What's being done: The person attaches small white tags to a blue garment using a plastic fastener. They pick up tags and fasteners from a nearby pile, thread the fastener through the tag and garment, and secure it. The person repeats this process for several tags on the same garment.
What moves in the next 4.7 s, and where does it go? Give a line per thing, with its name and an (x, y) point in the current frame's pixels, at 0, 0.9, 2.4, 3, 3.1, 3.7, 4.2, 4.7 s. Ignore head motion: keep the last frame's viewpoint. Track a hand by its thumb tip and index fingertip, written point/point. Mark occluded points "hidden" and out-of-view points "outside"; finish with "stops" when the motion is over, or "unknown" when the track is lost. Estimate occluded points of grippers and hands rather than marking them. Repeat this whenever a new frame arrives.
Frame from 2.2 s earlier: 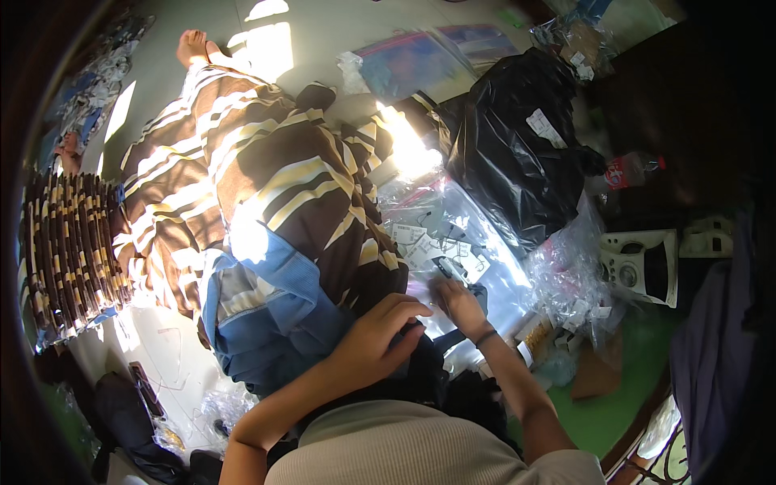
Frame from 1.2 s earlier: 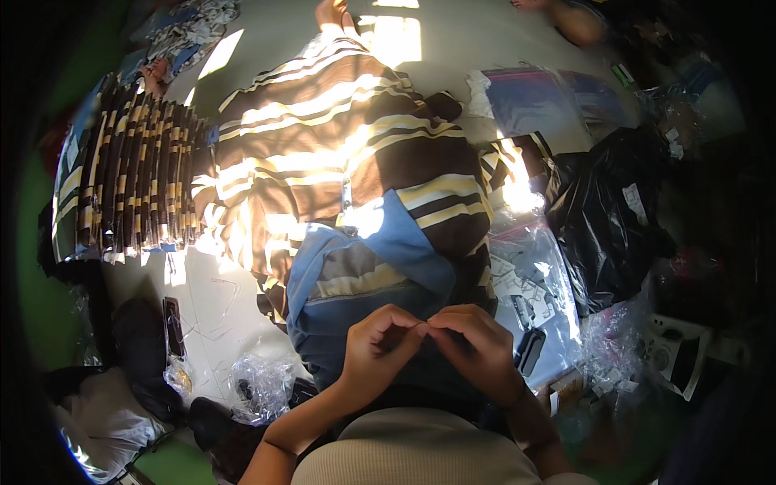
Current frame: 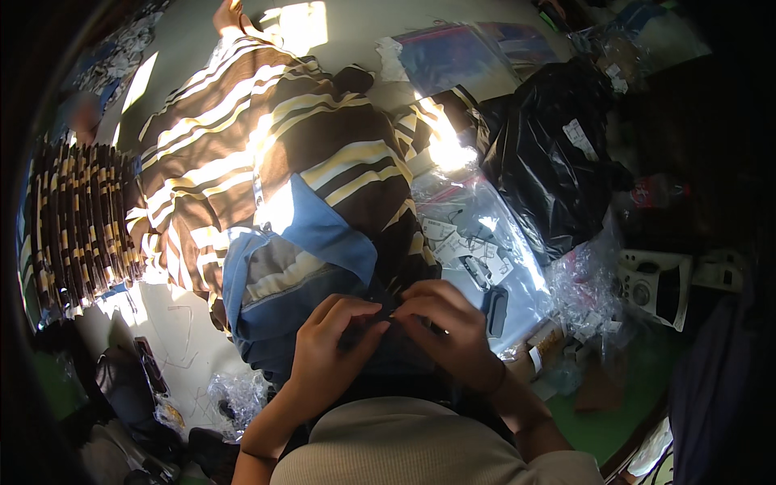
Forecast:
small safety pin fastener: (392, 316) (474, 247) hidden hidden (347, 299) (339, 288) (320, 296) (321, 294)
left hand: (378, 326)/(372, 311) (399, 323)/(394, 277) (289, 309)/(320, 301) (310, 297)/(328, 300) (305, 302)/(323, 305) (316, 287)/(327, 284) (316, 299)/(320, 287) (325, 306)/(325, 293)
right hand: (410, 314)/(412, 305) (478, 248)/(479, 245) (347, 278)/(352, 272) (365, 292)/(366, 277) (357, 303)/(355, 285) (347, 295)/(345, 277) (326, 292)/(326, 283) (335, 293)/(331, 285)

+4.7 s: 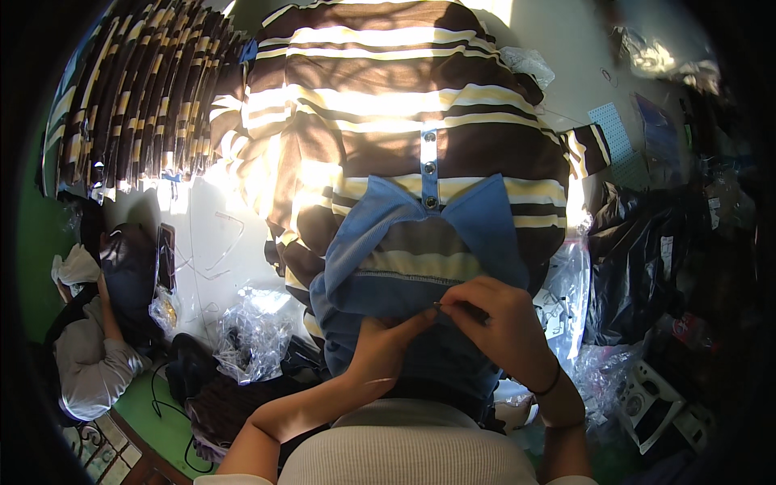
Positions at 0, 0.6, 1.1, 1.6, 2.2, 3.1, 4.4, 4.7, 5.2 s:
small safety pin fastener: (436, 304) (431, 306) (427, 307) (426, 306) (424, 307) (428, 303) (419, 296) (421, 295) hidden
left hand: (430, 314)/(428, 296) (430, 315)/(427, 298) (428, 315)/(426, 300) (425, 318)/(427, 308) (422, 317)/(424, 304) (422, 316)/(416, 298) (410, 293)/(414, 291) (410, 296)/(414, 292) (389, 313)/(390, 295)
right hand: (452, 310)/(451, 300) (443, 312)/(438, 306) (441, 311)/(441, 306) (436, 308)/(437, 301) (437, 313)/(437, 305) (439, 305)/(438, 296) (428, 309)/(431, 294) (427, 307)/(430, 294) (471, 339)/(487, 302)

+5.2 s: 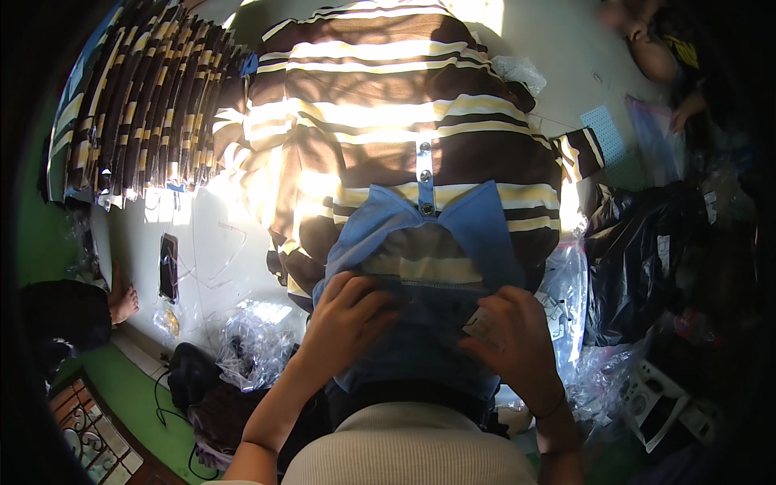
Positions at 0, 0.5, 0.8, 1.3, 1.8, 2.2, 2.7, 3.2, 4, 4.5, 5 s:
brown striped shirt with blue collar: (404, 136) (406, 131) (409, 133) (405, 133) (410, 146) (416, 167) (399, 106) (395, 103) (396, 88) (398, 80) (398, 80)
brown striped shirt with blue collar: hidden hidden hidden hidden hidden hidden (407, 229) (407, 229) (407, 229) (396, 230) (377, 248)
white paper hang tag: (481, 325) (468, 289) (426, 219) (424, 210) (443, 254) (428, 307) hidden hidden hidden hidden hidden
small safety pin fastener: hidden hidden hidden (415, 267) (442, 327) hidden hidden hidden hidden hidden hidden
left hand: (389, 317)/(389, 300) (348, 312)/(348, 300) (340, 301)/(342, 268) (316, 260)/(321, 240) (278, 280)/(283, 261) (274, 314)/(280, 301) (317, 173)/(323, 166) (366, 134)/(367, 110) (401, 154)/(399, 117) (412, 304)/(421, 285) (412, 334)/(425, 319)
right hand: (469, 341)/(484, 304) (505, 306)/(493, 286) (488, 290)/(472, 259) (530, 287)/(526, 276) (559, 322)/(567, 312) (549, 342)/(547, 331) (536, 140)/(536, 132) (531, 150)/(545, 138) (508, 158)/(524, 116) (452, 324)/(448, 282) (492, 346)/(469, 315)

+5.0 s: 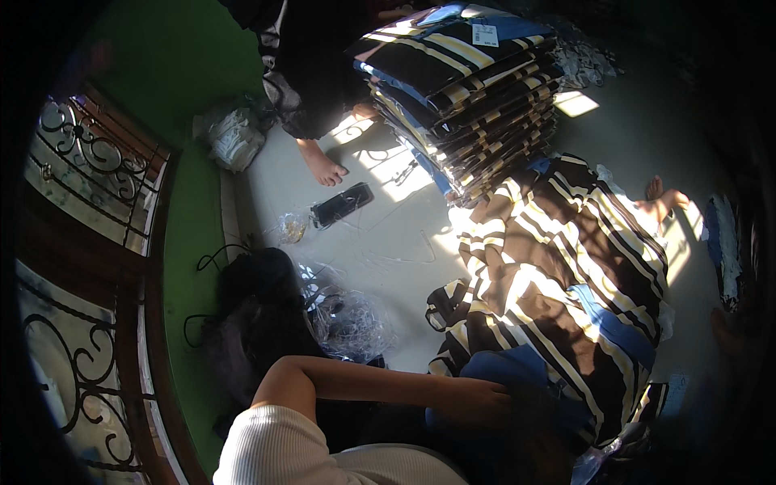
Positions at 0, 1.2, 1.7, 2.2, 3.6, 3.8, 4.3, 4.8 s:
brown striped shirt with blue collar: (540, 358) (568, 371) (576, 383) (572, 380) (580, 388) (580, 388) (582, 380) (582, 380)
white paper hang tag: hidden hidden (542, 465) (558, 447) (564, 402) stops
small safety pin fastener: hidden hidden hidden hidden hidden hidden (541, 484) (533, 444)
left hand: (485, 424)/(501, 421) (447, 372)/(457, 371) (465, 382)/(475, 372) (488, 386)/(503, 374) (521, 415)/(530, 401) (526, 410)/(535, 399) (516, 444)/(531, 437) (530, 444)/(526, 439)
right hand: (524, 468)/(534, 438) (514, 475)/(516, 471) (547, 484)/(555, 483) (552, 459)/(557, 462) outside (496, 484)/(504, 481) (537, 483)/(542, 484) (525, 453)/(539, 450)

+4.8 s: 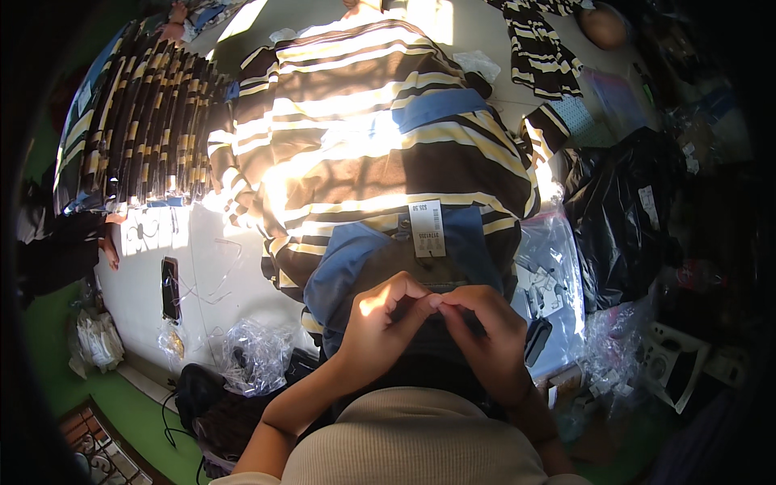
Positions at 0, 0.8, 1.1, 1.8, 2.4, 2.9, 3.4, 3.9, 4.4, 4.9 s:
white paper hang tag: (427, 229) (428, 228) (415, 226) (402, 222) (485, 271) hidden hidden hidden hidden hidden
small safety pin fastener: (436, 299) (460, 263) (456, 258) (426, 295) (432, 324) (473, 321) (478, 304) (416, 300) (410, 303) (409, 308)
left hand: (436, 301)/(425, 302) (427, 247)/(415, 242) (414, 229)/(409, 244) (396, 226)/(398, 239) (362, 323)/(388, 321) (371, 314)/(395, 315) (389, 290)/(403, 292) (404, 303)/(404, 295) (410, 318)/(406, 298) (414, 321)/(413, 305)
right hand: (442, 315)/(448, 300) (472, 271)/(472, 263) (466, 264)/(469, 255) (439, 296)/(439, 282) (454, 323)/(455, 317) (489, 327)/(489, 320) (490, 314)/(490, 303) (430, 308)/(431, 296) (423, 305)/(424, 302) (421, 312)/(421, 307)

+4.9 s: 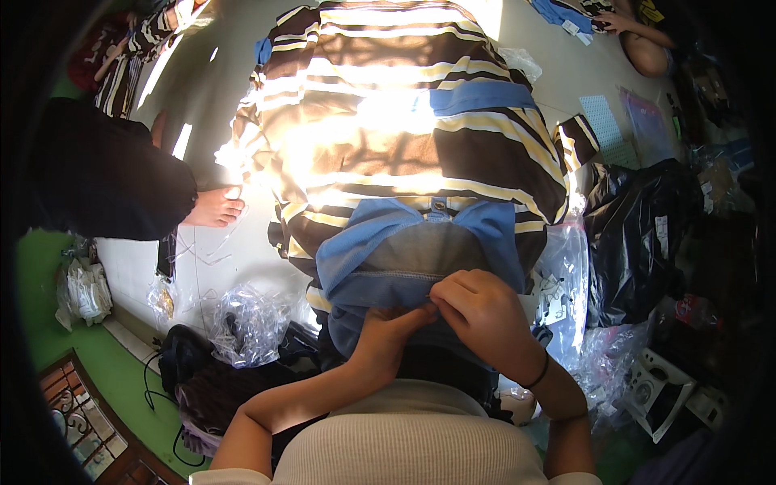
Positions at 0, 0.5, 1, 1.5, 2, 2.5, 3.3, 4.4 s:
white paper hang tag: hidden (526, 310) (521, 315) (523, 317) (523, 316) (519, 315) (506, 318) (496, 315)
small safety pin fastener: (428, 296) (426, 300) (423, 292) (426, 295) (425, 294) (421, 291) (417, 285) hidden
left hand: (429, 310)/(429, 293) (432, 313)/(430, 296) (428, 311)/(427, 298) (407, 300)/(416, 296) (420, 300)/(412, 283) (418, 303)/(414, 289) (411, 288)/(411, 284) (339, 301)/(338, 287)
right hand: (440, 303)/(442, 298) (437, 302)/(438, 297) (433, 298)/(433, 291) (435, 297)/(437, 289) (436, 296)/(438, 291) (431, 297)/(432, 290) (420, 300)/(427, 292) (515, 323)/(513, 305)

